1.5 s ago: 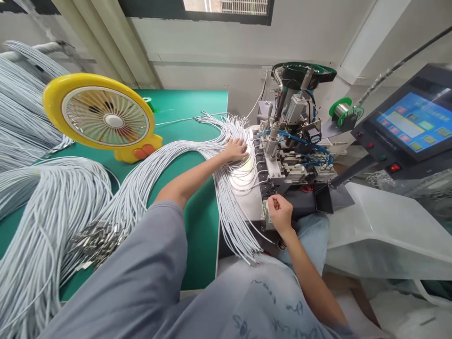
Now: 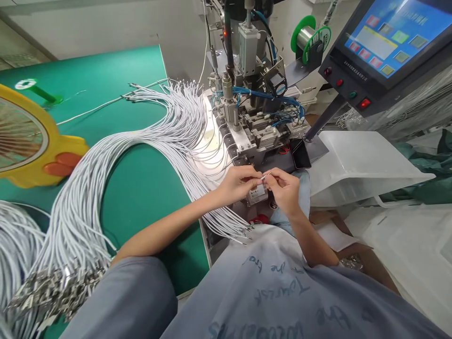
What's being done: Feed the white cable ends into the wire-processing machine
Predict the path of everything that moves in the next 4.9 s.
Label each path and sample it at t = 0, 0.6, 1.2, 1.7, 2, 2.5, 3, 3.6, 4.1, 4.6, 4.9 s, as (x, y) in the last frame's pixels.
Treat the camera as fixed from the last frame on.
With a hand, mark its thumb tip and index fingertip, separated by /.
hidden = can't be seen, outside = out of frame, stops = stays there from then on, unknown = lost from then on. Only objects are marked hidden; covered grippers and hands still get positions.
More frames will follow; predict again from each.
white cable: (260, 178) (260, 175) (252, 164) (249, 164) (250, 164) (249, 164) (249, 164) (249, 164) (250, 163) (242, 168) (237, 163)
left hand: (265, 180)/(264, 185) (258, 177)/(259, 181) (251, 168)/(249, 175) (245, 168)/(247, 169) (241, 170)/(249, 167) (244, 171)/(247, 170) (244, 171)/(247, 170) (244, 170)/(248, 170) (245, 170)/(248, 170) (234, 171)/(236, 175) (230, 166)/(232, 169)
right hand: (265, 176)/(261, 178) (264, 172)/(260, 176) (260, 165)/(257, 166) (254, 164)/(255, 167) (254, 164)/(254, 166) (253, 164)/(254, 167) (260, 164)/(253, 163) (259, 166)/(252, 165) (253, 163)/(254, 165) (261, 160)/(263, 165) (239, 208)/(238, 211)

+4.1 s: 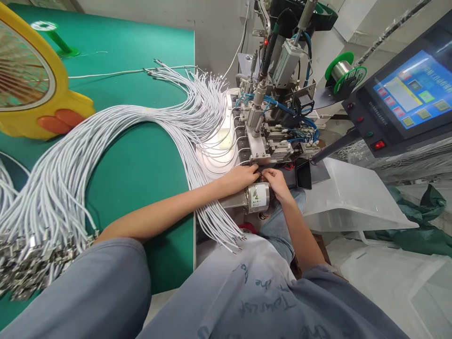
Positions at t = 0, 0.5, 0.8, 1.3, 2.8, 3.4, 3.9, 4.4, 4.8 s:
white cable: (259, 171) (250, 173) (246, 166) (238, 151) stops
white cable: hidden hidden (232, 215) (243, 223) (272, 186) (268, 183) (258, 172) stops
left hand: (252, 177)/(254, 177) (241, 175)/(242, 179) (238, 168)/(239, 172) (275, 203)/(274, 202) (273, 189)/(269, 193) (266, 186)/(262, 190) (250, 175)/(250, 179) (249, 176)/(255, 176) (249, 177)/(253, 177)
right hand: (261, 172)/(262, 173) (270, 171)/(270, 176) (238, 213)/(236, 216) (244, 213)/(238, 213) (276, 183)/(268, 183) (273, 178)/(267, 183) (265, 172)/(262, 173) (262, 171)/(260, 174) (261, 172)/(260, 175)

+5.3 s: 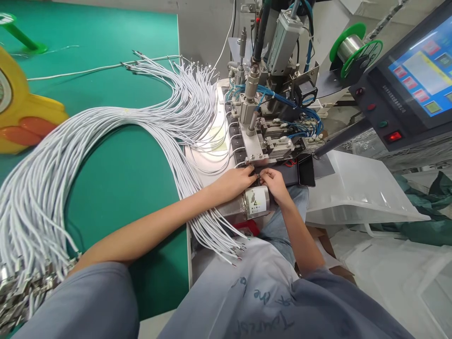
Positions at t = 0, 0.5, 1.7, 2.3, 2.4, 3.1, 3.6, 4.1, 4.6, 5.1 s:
white cable: (256, 174) (248, 177) (234, 154) stops
white cable: hidden hidden (269, 188) (267, 187) (266, 186) (259, 176) (257, 176) (258, 176) (257, 176) (245, 169)
left hand: (248, 180)/(253, 178) (235, 178)/(236, 184) (267, 188)/(271, 192) (264, 189)/(267, 195) (263, 189)/(265, 192) (250, 180)/(251, 183) (247, 179)/(255, 178) (248, 179)/(255, 177) (248, 179)/(253, 178) (233, 174)/(235, 178)
right hand: (258, 172)/(260, 176) (272, 171)/(271, 178) (274, 189)/(271, 186) (270, 187)/(266, 187) (270, 185)/(266, 187) (267, 178)/(263, 178) (262, 174)/(261, 177) (261, 175)/(261, 178) (258, 172)/(261, 177) (265, 189)/(262, 192)

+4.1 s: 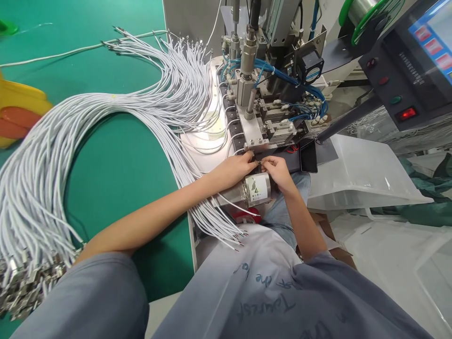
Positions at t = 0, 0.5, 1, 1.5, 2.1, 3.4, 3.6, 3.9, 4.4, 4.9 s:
white cable: (258, 163) (257, 163) (244, 156) (233, 138) (233, 138) (233, 138) (233, 138) (233, 138) (233, 138) hidden
white cable: (240, 208) (240, 208) (240, 208) (270, 187) (270, 177) (258, 163) (258, 163) (258, 163) (253, 165) (241, 156)
left hand: (248, 166)/(255, 164) (247, 166)/(252, 165) (232, 161)/(234, 166) (276, 190)/(275, 184) (263, 176)/(270, 182) (247, 166)/(250, 167) (245, 167)/(253, 165) (246, 166)/(254, 164) (241, 167)/(243, 170) (232, 160)/(233, 163)
right hand: (261, 162)/(261, 165) (258, 158)/(261, 164) (265, 176)/(263, 180) (267, 190)/(269, 188) (274, 177)/(269, 178) (261, 161)/(261, 164) (260, 161)/(261, 165) (259, 160)/(260, 165) (258, 158)/(262, 166) (242, 205)/(241, 209)

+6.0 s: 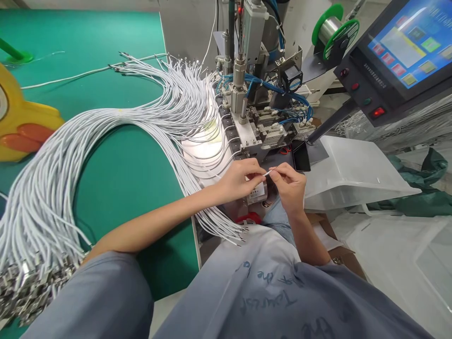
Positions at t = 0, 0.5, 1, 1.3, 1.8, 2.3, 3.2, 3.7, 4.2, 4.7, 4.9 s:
white cable: (266, 174) (265, 175) (262, 170) (260, 167) (251, 163) (251, 162) (238, 157) (229, 143) stops
white cable: hidden hidden hidden hidden hidden hidden (222, 211) (251, 202) (265, 171) (263, 171) (262, 173)
left hand: (266, 177)/(268, 179) (259, 176)/(267, 181) (255, 175)/(259, 177) (256, 171)/(255, 177) (244, 167)/(246, 168) (242, 167)/(251, 166) (229, 162)/(232, 163) (266, 179)/(265, 180) (264, 173)/(266, 177) (266, 173)/(261, 177) (267, 174)/(259, 179)
right hand: (270, 171)/(267, 172) (269, 172)/(267, 177) (266, 168)/(266, 179) (265, 164)/(261, 172) (257, 161)/(255, 164) (254, 159)/(258, 166) (225, 215)/(223, 217) (247, 199)/(246, 205) (267, 170)/(267, 170) (264, 171)/(261, 172) (265, 170)/(261, 176)

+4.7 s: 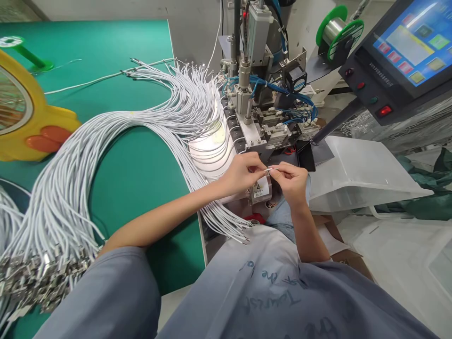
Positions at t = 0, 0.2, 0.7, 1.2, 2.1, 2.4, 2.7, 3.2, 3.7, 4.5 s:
white cable: (267, 169) (266, 172) (266, 169) (262, 168) (257, 161) (256, 160) (254, 162) (243, 155) (243, 156) (237, 155)
white cable: hidden hidden hidden hidden hidden hidden hidden hidden (225, 213) (272, 173)
left hand: (270, 172)/(265, 176) (271, 173)/(263, 178) (269, 172)/(266, 177) (259, 169)/(258, 174) (249, 166)/(255, 165) (250, 166)/(255, 165) (243, 168)/(245, 172) (235, 160)/(238, 161) (235, 159)/(237, 163) (268, 170)/(270, 178)
right hand: (268, 170)/(265, 171) (269, 169)/(265, 175) (270, 167)/(266, 174) (266, 164)/(265, 172) (260, 160)/(260, 164) (259, 158)/(262, 166) (258, 157)/(262, 166) (250, 193)/(250, 200) (225, 216)/(225, 219) (272, 173)/(272, 172)

